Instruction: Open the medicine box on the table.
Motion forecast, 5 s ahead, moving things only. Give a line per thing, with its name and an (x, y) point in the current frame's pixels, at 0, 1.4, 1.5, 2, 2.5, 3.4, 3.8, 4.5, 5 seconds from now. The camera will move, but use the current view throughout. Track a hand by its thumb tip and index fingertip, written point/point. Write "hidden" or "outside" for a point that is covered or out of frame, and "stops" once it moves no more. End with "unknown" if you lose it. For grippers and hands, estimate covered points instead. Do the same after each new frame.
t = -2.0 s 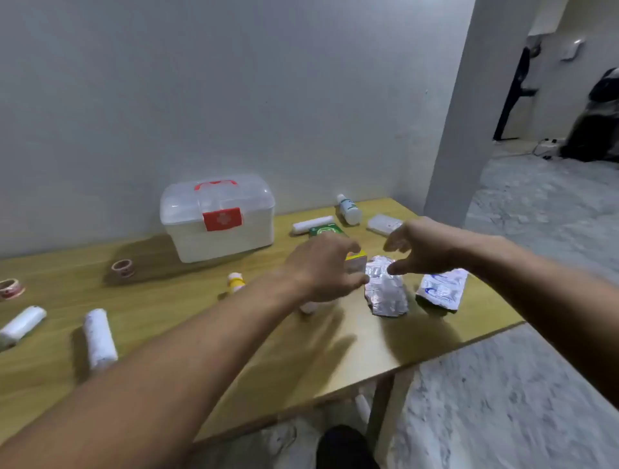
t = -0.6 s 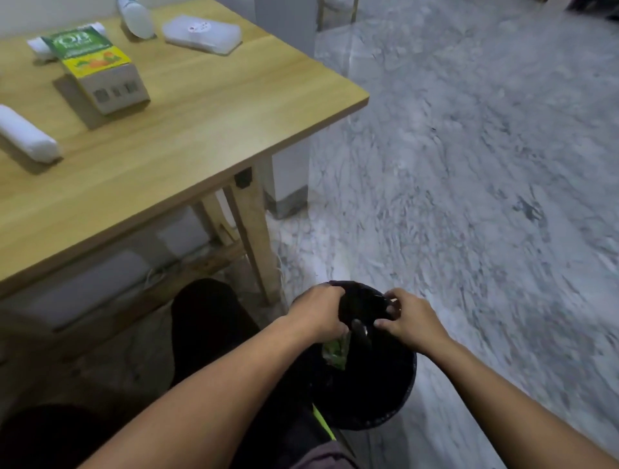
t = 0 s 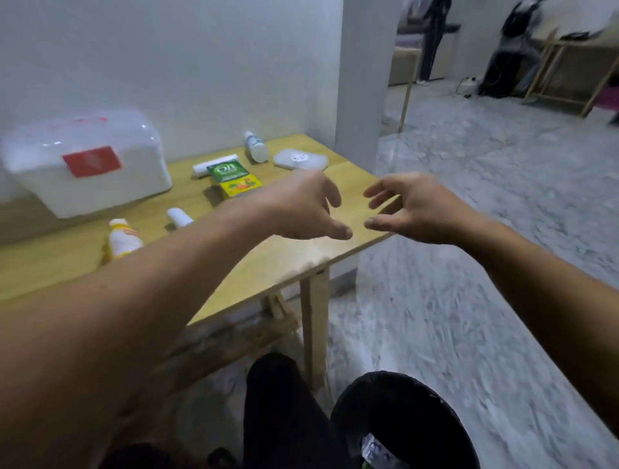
translucent medicine box with red latch: (89, 164) (76, 160) (73, 161) (68, 163) (64, 167) (40, 164) (60, 155) (57, 150) (57, 150)
left hand: (357, 231)/(341, 203) (55, 147)/(28, 123) (52, 148)/(28, 124) (47, 151)/(28, 128) (57, 159)/(28, 137) outside (36, 172)/(3, 160) (83, 151)/(76, 126) (127, 156)/(122, 133)
right hand: (363, 226)/(365, 199) (123, 161)/(102, 147) (120, 165)/(102, 150) (115, 166)/(100, 153) (110, 175)/(98, 157) (59, 111)/(62, 114) (53, 50)/(51, 44) (145, 98)/(136, 91) (219, 192)/(232, 168)

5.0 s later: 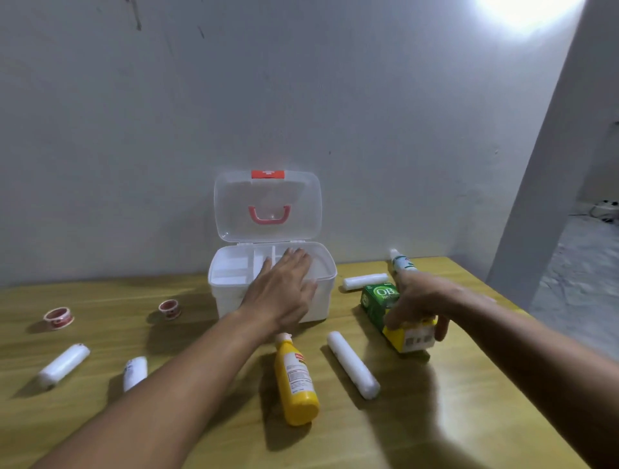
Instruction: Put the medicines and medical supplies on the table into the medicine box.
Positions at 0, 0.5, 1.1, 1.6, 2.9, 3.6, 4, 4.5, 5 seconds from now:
green and yellow medicine carton: (398, 317) (298, 249) (280, 270) (294, 274) (294, 274) (294, 274) hidden hidden hidden
flat clear plastic packet: (456, 297) (456, 297) (456, 297) (461, 297) (443, 306) (300, 259) (283, 268) hidden hidden
white bottle with green label: (401, 263) (401, 263) (401, 263) (401, 263) (401, 263) (401, 263) (401, 263) (396, 262) (405, 277)
left hand: (313, 275)/(309, 250) (251, 264)/(234, 259) (253, 261)/(236, 244) (353, 282)/(344, 251) (314, 270)/(299, 255) (262, 262)/(257, 265) (267, 264)/(263, 267) (312, 262)/(306, 240) (315, 254)/(310, 239)
right hand: (389, 329)/(402, 301) (316, 250)/(309, 236) (288, 281)/(290, 265) (437, 300)/(452, 291) (432, 317)/(447, 305) (322, 259)/(322, 252) (287, 281)/(290, 263) (398, 277)/(399, 275) (398, 283)/(406, 278)

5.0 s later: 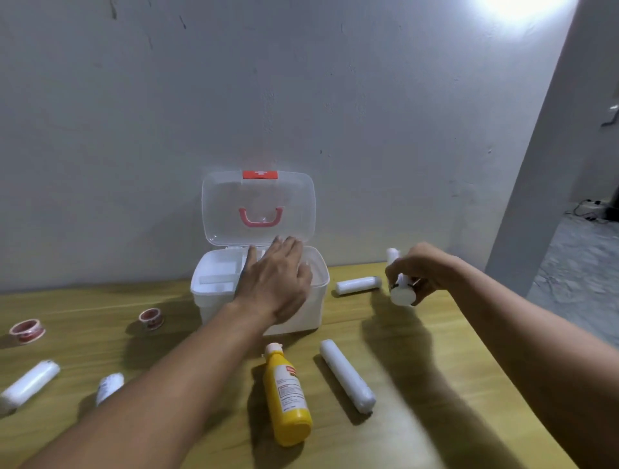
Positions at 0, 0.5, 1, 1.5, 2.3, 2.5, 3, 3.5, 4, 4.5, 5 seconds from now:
white bottle with green label: (399, 280) (294, 247) (277, 272) stops
yellow bottle with white cap: (286, 396) (286, 396) (286, 396) (286, 396) (305, 255) (302, 259) (306, 272) stops
long white gauze roll: (347, 375) (347, 375) (347, 375) (347, 375) (347, 375) (347, 375) (347, 375) (347, 375) (349, 381) (304, 248) (298, 262)
white gauze roll: (358, 285) (358, 285) (358, 285) (358, 285) (358, 285) (358, 285) (358, 285) (354, 296) (368, 371) (324, 246) (319, 258)
left hand: (306, 258)/(301, 242) (233, 272)/(225, 271) (234, 270)/(226, 264) (264, 276)/(256, 262) (267, 278)/(258, 267) (272, 281)/(260, 267) (278, 287)/(261, 267) (276, 287)/(261, 268) (277, 288)/(260, 274) (237, 274)/(208, 268) (238, 276)/(211, 263)
right hand: (393, 287)/(401, 281) (287, 256)/(288, 207) (268, 278)/(267, 254) (283, 356)/(305, 353) (297, 248)/(302, 221) (294, 250)/(297, 233) (302, 274)/(302, 255) (354, 296)/(348, 296) (313, 347)/(329, 342) (309, 219)/(317, 206) (288, 273)/(294, 275)

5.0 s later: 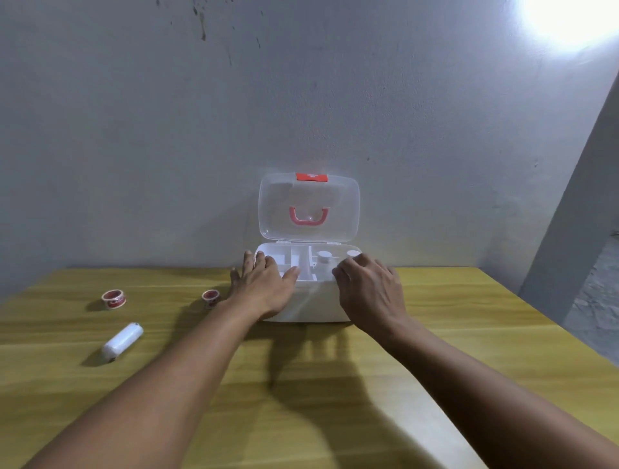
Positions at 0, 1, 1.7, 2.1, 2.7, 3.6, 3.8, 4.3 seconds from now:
long white gauze roll: (353, 256) (341, 275) stops
white gauze roll: (367, 256) (357, 274) stops
short white bandage roll: (123, 340) (164, 337) (282, 235) (294, 258) (274, 254) stops
small red and white tape roll: (211, 297) (211, 297) hidden hidden hidden (147, 295) (132, 299) (267, 257)
left hand: (293, 266)/(267, 254) (171, 327)/(140, 339) (271, 243)/(269, 249) (297, 241)/(265, 236) (265, 248)/(266, 245) (156, 297)/(144, 293) (149, 306)/(137, 301) (279, 268)/(274, 258)
right hand: (339, 266)/(342, 269) (285, 310)/(285, 266) (334, 318)/(332, 279) (331, 318)/(330, 278) (319, 321)/(308, 272) (307, 324)/(301, 280) (308, 327)/(301, 280) (302, 330)/(298, 281)

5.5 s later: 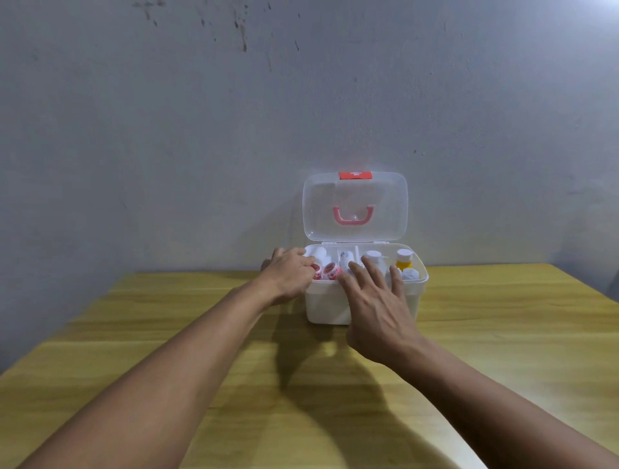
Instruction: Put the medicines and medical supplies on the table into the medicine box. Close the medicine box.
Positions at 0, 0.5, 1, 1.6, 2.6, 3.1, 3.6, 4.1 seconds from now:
left hand: (306, 269)/(318, 269) (309, 271)/(324, 265) (330, 255)/(317, 244) (343, 260)/(308, 237) (359, 301)/(331, 244) (345, 306)/(331, 248) (341, 287)/(328, 232) (339, 280)/(309, 216)
right hand: (354, 314)/(340, 263) (352, 311)/(331, 260) (371, 242)/(354, 209) (360, 177)/(361, 171) (374, 301)/(380, 237) (383, 297)/(380, 236) (377, 280)/(375, 228) (378, 274)/(393, 216)

